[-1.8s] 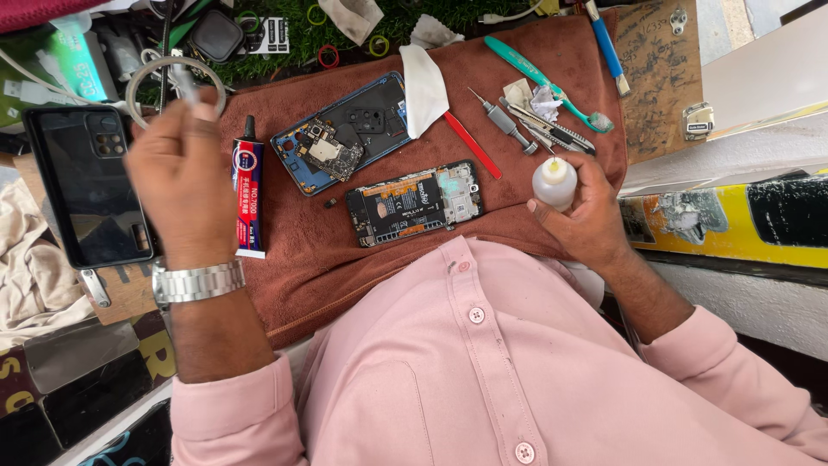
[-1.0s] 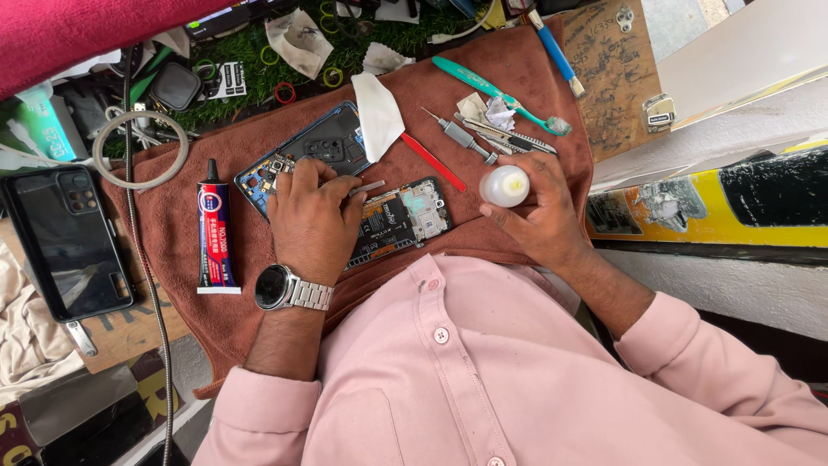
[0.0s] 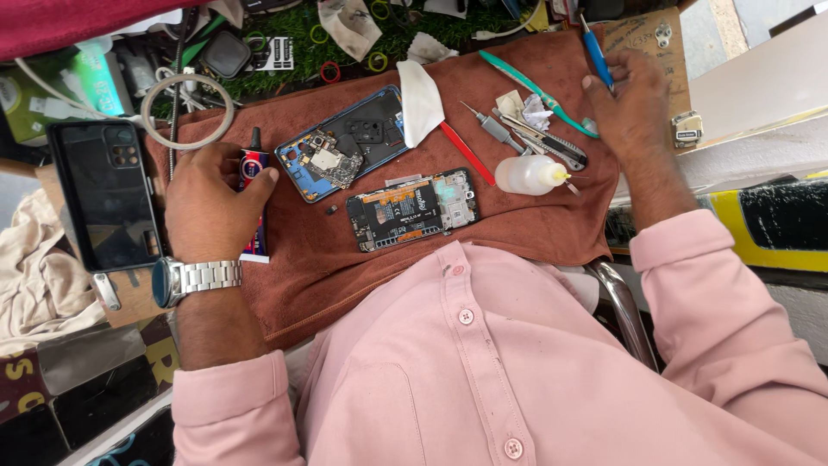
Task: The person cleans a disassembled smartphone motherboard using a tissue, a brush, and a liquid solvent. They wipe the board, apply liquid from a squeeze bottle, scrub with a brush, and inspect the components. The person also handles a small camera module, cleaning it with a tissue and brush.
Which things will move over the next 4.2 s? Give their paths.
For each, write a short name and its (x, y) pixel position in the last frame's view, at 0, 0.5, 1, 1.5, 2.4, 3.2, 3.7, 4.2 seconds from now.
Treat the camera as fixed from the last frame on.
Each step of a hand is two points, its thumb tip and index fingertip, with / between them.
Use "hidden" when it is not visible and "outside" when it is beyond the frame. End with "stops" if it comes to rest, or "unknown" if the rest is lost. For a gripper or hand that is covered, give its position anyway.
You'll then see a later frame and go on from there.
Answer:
translucent squeeze bottle with needle tip: (528, 175) (528, 175) (528, 175) (528, 175) (526, 176) (533, 187) (537, 176) (572, 160)
blue double-ended brush: (598, 58) (705, 36) (519, 286) (347, 164) (325, 33) (351, 122) (430, 166) (411, 153)
left hand: (273, 174)/(242, 161) (286, 154)/(254, 136) (471, 323)/(501, 230) (339, 137)/(368, 165) (320, 49)/outside (369, 120)/(359, 104) (431, 177)/(430, 165) (406, 137)/(408, 127)
right hand: (592, 84)/(609, 62) (703, 41)/(693, 46) (562, 298)/(553, 259) (524, 233)/(547, 222) (502, 195)/(529, 156) (514, 201)/(536, 165) (516, 204)/(530, 152) (579, 174)/(566, 128)

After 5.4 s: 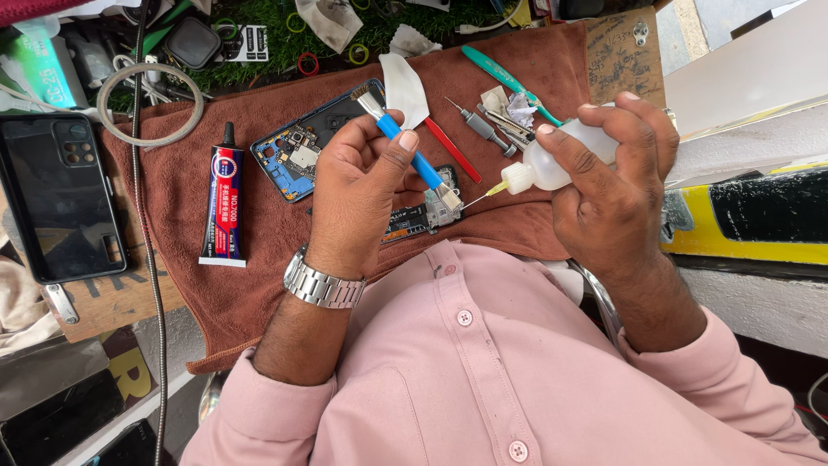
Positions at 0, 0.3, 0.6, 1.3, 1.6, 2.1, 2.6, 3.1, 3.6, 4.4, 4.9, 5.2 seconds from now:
translucent squeeze bottle with needle tip: (561, 157) (561, 156) (561, 157) (562, 156) (562, 156) (562, 157) (560, 156) (573, 124) (637, 75) (635, 82) stops
blue double-ended brush: (409, 151) (411, 152) (411, 153) (415, 155) (412, 155) (409, 161) (409, 162) (396, 149) (387, 125) (445, 165) (531, 128) (531, 142)
left hand: (409, 135)/(406, 121) (411, 137)/(408, 122) (411, 138)/(408, 122) (403, 142)/(408, 119) (398, 144)/(405, 117) (390, 144)/(404, 117) (389, 143)/(405, 117) (380, 135)/(391, 109) (373, 114)/(371, 99) (425, 149)/(419, 145) (221, 140)/(214, 134) (317, 216)/(308, 208)
right hand: (576, 162)/(541, 142) (578, 162)/(542, 142) (578, 164)/(541, 143) (579, 170)/(544, 133) (584, 171)/(547, 137) (577, 164)/(545, 142) (582, 167)/(544, 138) (553, 149)/(582, 88) (605, 88)/(661, 58) (453, 188)/(446, 189) (520, 133)/(506, 133) (527, 130)/(507, 126)

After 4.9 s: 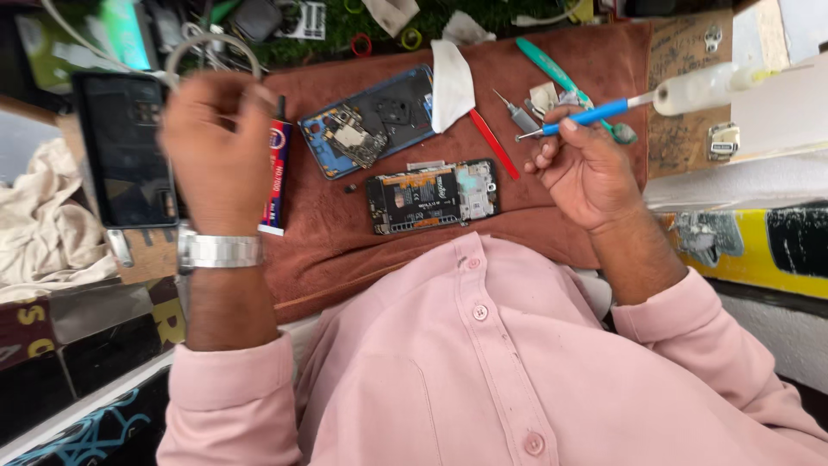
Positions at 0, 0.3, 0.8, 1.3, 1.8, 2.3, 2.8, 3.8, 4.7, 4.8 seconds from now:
blue double-ended brush: (586, 118) (584, 133) (520, 164) (520, 152) (555, 139) (553, 134) (568, 128) (577, 112) (534, 135) (531, 138)
left hand: (267, 101)/(261, 94) (352, 187)/(343, 179) (348, 187)/(339, 184) (447, 151)/(442, 143) (482, 126)/(479, 120) (485, 128)/(485, 117) (486, 131)/(491, 121) (488, 133)/(492, 122) (484, 137)/(489, 124) (481, 137)/(488, 124)
right hand: (573, 122)/(558, 121) (581, 120)/(560, 113) (493, 151)/(508, 131) (495, 139)/(512, 128) (534, 126)/(549, 99) (523, 125)/(523, 102) (531, 122)/(533, 107) (539, 120)/(533, 111) (502, 138)/(508, 128) (499, 139)/(505, 130)

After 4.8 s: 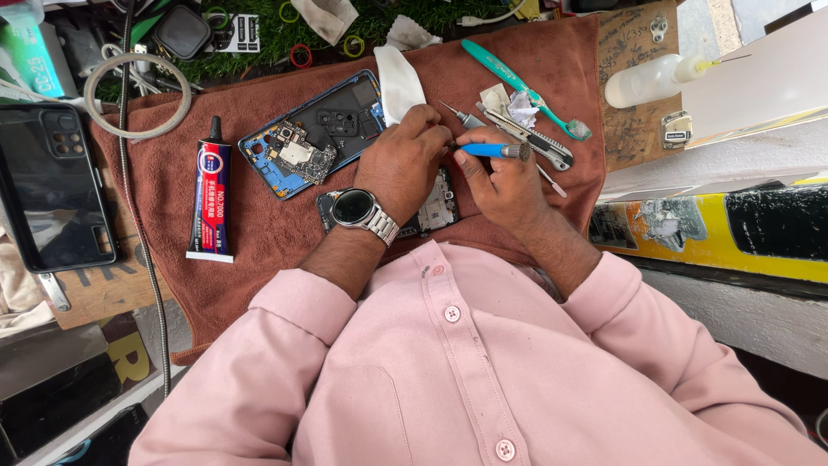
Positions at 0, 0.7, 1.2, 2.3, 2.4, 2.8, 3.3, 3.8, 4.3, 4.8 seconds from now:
right hand: (456, 153)/(461, 143) (478, 147)/(475, 138) (470, 148)/(472, 140) (470, 147)/(472, 142) (473, 146)/(474, 139) (472, 151)/(474, 145) (474, 146)/(476, 138) stops

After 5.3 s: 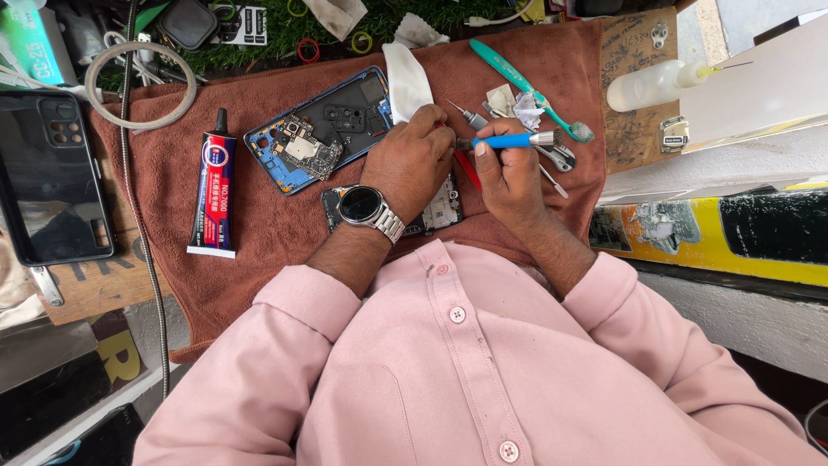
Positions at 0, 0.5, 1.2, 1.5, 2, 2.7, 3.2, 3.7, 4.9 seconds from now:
blue double-ended brush: (502, 141) (503, 138) (492, 155) (502, 145) (503, 138) stops

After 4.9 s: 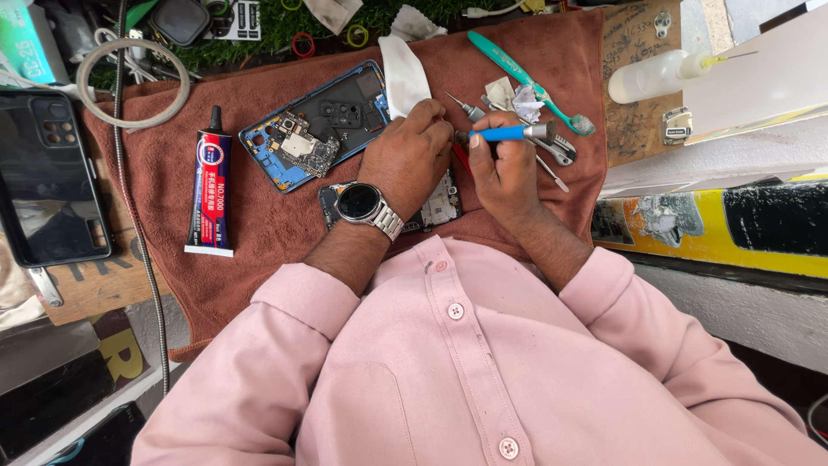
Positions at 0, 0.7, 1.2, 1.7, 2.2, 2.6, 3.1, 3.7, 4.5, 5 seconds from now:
blue double-ended brush: (498, 133) (500, 132) (503, 132) (503, 132) (501, 132) (495, 144) (494, 146) (509, 138) (489, 161) (490, 160)
right hand: (474, 139)/(477, 132) (477, 134)/(480, 129) (475, 135)/(479, 129) (478, 133)/(483, 126) (477, 134)/(480, 128) (470, 146)/(474, 139) (469, 147)/(474, 139) (518, 156)/(508, 120) (481, 160)/(476, 142) (481, 158)/(477, 141)

